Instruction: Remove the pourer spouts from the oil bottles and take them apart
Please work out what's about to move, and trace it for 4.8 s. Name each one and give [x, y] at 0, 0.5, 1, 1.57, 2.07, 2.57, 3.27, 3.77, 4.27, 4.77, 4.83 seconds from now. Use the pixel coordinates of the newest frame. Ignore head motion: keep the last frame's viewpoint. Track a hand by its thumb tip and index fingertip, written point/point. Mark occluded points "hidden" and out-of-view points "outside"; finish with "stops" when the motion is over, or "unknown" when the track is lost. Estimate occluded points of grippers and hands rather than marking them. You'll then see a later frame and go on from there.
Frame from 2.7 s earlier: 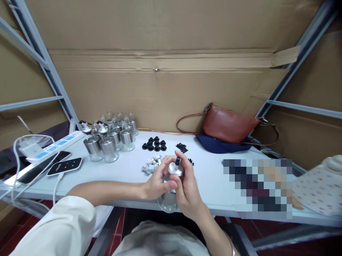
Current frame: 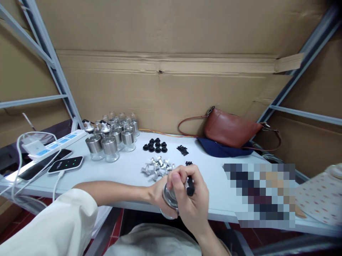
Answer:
glass oil bottle with steel sleeve: hidden hidden hidden [143, 144] [128, 143] [126, 146] stops
silver pourer spout: [185, 183] [190, 189] [204, 171] [204, 185] [193, 186] [192, 186] [192, 186] [184, 184] [178, 189] [178, 190] [175, 192]
black spout lever: hidden hidden [212, 163] [216, 186] [204, 185] [203, 185] [203, 185] [193, 182] [186, 183] [180, 185] [179, 185]
black ribbed stopper: hidden hidden [197, 172] [198, 183] [188, 186] [187, 186] [186, 186] [178, 184] [175, 191] hidden hidden
right hand: [174, 172]/[179, 185] [179, 175]/[183, 184] [216, 160]/[202, 168] [208, 173]/[205, 179] [193, 174]/[193, 179] [191, 175]/[192, 180] [191, 175]/[191, 180] [186, 180]/[190, 176] [186, 185]/[184, 186] [181, 187]/[179, 185] [180, 189]/[177, 183]

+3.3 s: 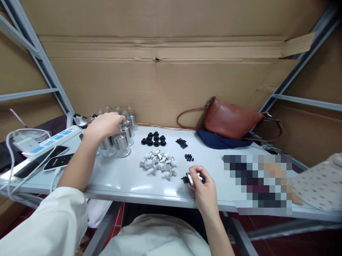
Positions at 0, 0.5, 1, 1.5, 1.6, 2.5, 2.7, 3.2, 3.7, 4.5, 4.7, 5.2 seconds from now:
silver pourer spout: [191, 178] [183, 177] [177, 182] [176, 183] [174, 185] [174, 191] [175, 191] [174, 191] [175, 192] [176, 193] [176, 193] [179, 188]
black spout lever: [202, 178] [192, 175] [186, 177] [180, 178] [179, 179] [180, 183] hidden hidden hidden [187, 171] [189, 164] [189, 148]
black ribbed stopper: [185, 179] [177, 177] [174, 184] hidden hidden hidden hidden hidden hidden hidden hidden hidden
left hand: [119, 130]/[123, 125] [176, 216]/[176, 225] [182, 185]/[188, 210] [185, 196]/[178, 200] [186, 200]/[175, 202] [187, 202]/[179, 204] [188, 201]/[174, 204] [189, 202]/[172, 206] [188, 206]/[171, 205] [184, 209]/[181, 199] [182, 208]/[183, 197] [184, 203]/[180, 187]
right hand: [190, 168]/[190, 173] [185, 174]/[189, 169] [185, 178]/[183, 179] [180, 180]/[177, 178] [179, 182]/[176, 176] [178, 186]/[179, 188] [178, 184]/[180, 189] [179, 184]/[180, 190] [181, 180]/[181, 191] [193, 165]/[193, 171] [196, 161]/[196, 165] [193, 145]/[191, 148]

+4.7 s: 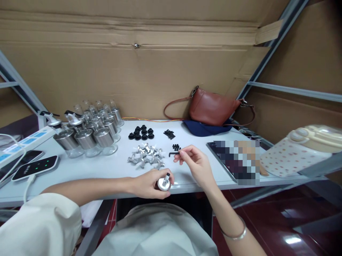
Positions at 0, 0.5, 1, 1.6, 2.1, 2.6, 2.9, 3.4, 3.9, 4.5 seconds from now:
silver pourer spout: [164, 183] [166, 178] [166, 175] [163, 179] [163, 174] [165, 175] stops
black spout lever: [174, 154] [176, 138] [172, 138] stops
small black spout cap: [168, 175] [167, 169] [168, 166] hidden hidden hidden [176, 160] [182, 151] [180, 151] [178, 152]
left hand: [170, 196]/[171, 185] [172, 191]/[167, 176] [171, 187]/[168, 176] [170, 171]/[167, 180] [167, 163]/[165, 172] [169, 168]/[167, 175] stops
right hand: [180, 150]/[181, 154] [180, 135]/[178, 138] [177, 136]/[173, 138] [170, 169]/[166, 174] [169, 165]/[166, 166] [170, 162]/[175, 175] [176, 155]/[176, 164] [184, 150]/[183, 150] [184, 154]/[181, 153] [182, 155]/[176, 155]

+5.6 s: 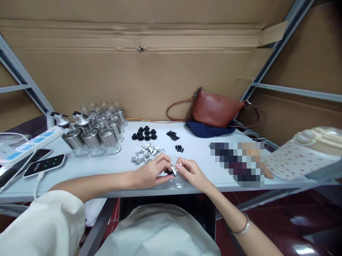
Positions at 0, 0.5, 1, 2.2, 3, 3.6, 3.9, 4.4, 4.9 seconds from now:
silver pourer spout: [174, 171] [177, 171] [176, 172] [181, 176] [181, 173] [179, 173] [178, 178] [177, 177] [171, 161]
black ribbed stopper: [169, 171] [173, 171] [171, 172] [174, 175] [173, 172] [172, 171] [171, 174] [170, 171] [150, 125]
left hand: [173, 177]/[171, 173] [171, 176]/[173, 170] [172, 176]/[169, 167] [175, 180]/[171, 173] [174, 176]/[169, 169] [171, 172]/[163, 172] [171, 176]/[164, 171] [165, 165]/[163, 170] [148, 124]/[146, 125]
right hand: [174, 165]/[181, 174] [177, 169]/[181, 181] [176, 170]/[183, 181] [184, 179]/[179, 174] [184, 174]/[183, 182] [181, 169]/[189, 187] [180, 172]/[191, 190] [175, 180]/[174, 189] [172, 163]/[171, 163]

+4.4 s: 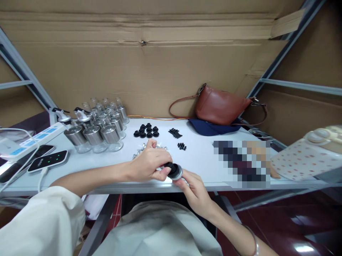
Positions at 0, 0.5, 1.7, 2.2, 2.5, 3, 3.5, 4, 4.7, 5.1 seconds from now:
silver pourer spout: [179, 175] [173, 159] [170, 157] [171, 159] [170, 159] [168, 160] [168, 160] [168, 160] hidden hidden
black ribbed stopper: [173, 170] [151, 122] hidden [148, 126] stops
steel-sleeved oil bottle with pourer: [93, 135] [93, 135] [93, 135] [93, 135] [93, 135] [93, 135] [93, 144] [115, 160] [158, 169] [162, 168]
left hand: [168, 163]/[165, 168] [150, 121]/[148, 122] [157, 148]/[166, 138] [152, 160]/[165, 148] [154, 154]/[162, 143] [85, 110]/[80, 102] [82, 122]/[85, 119] [112, 133]/[108, 135] [162, 141]/[164, 148] [167, 138]/[165, 148]
right hand: [177, 178]/[176, 187] [174, 160]/[173, 161] [171, 158]/[169, 157] [172, 158]/[170, 156] [172, 160]/[167, 158] [174, 161]/[168, 159] stops

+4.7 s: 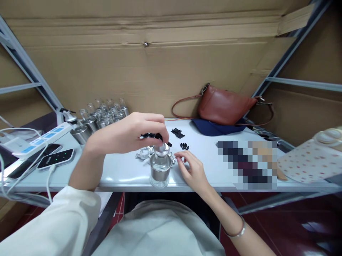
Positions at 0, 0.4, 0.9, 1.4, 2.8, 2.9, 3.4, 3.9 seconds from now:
steel-sleeved oil bottle with pourer: [160, 167] [164, 166] [167, 161] [170, 167] [172, 170] [172, 170] [172, 167] [173, 167]
left hand: [164, 140]/[166, 147] [169, 137]/[167, 147] [174, 134]/[173, 139] [178, 144]/[187, 137] [180, 170]/[186, 147] [180, 169]/[180, 151] [186, 153]/[191, 137] [189, 134]/[189, 137]
right hand: [179, 158]/[174, 158] [178, 159]/[173, 159] [176, 160]/[180, 144] [168, 148]/[167, 140] [185, 147]/[175, 135] [185, 147]/[175, 135] [185, 141]/[169, 138] [184, 141]/[171, 136]

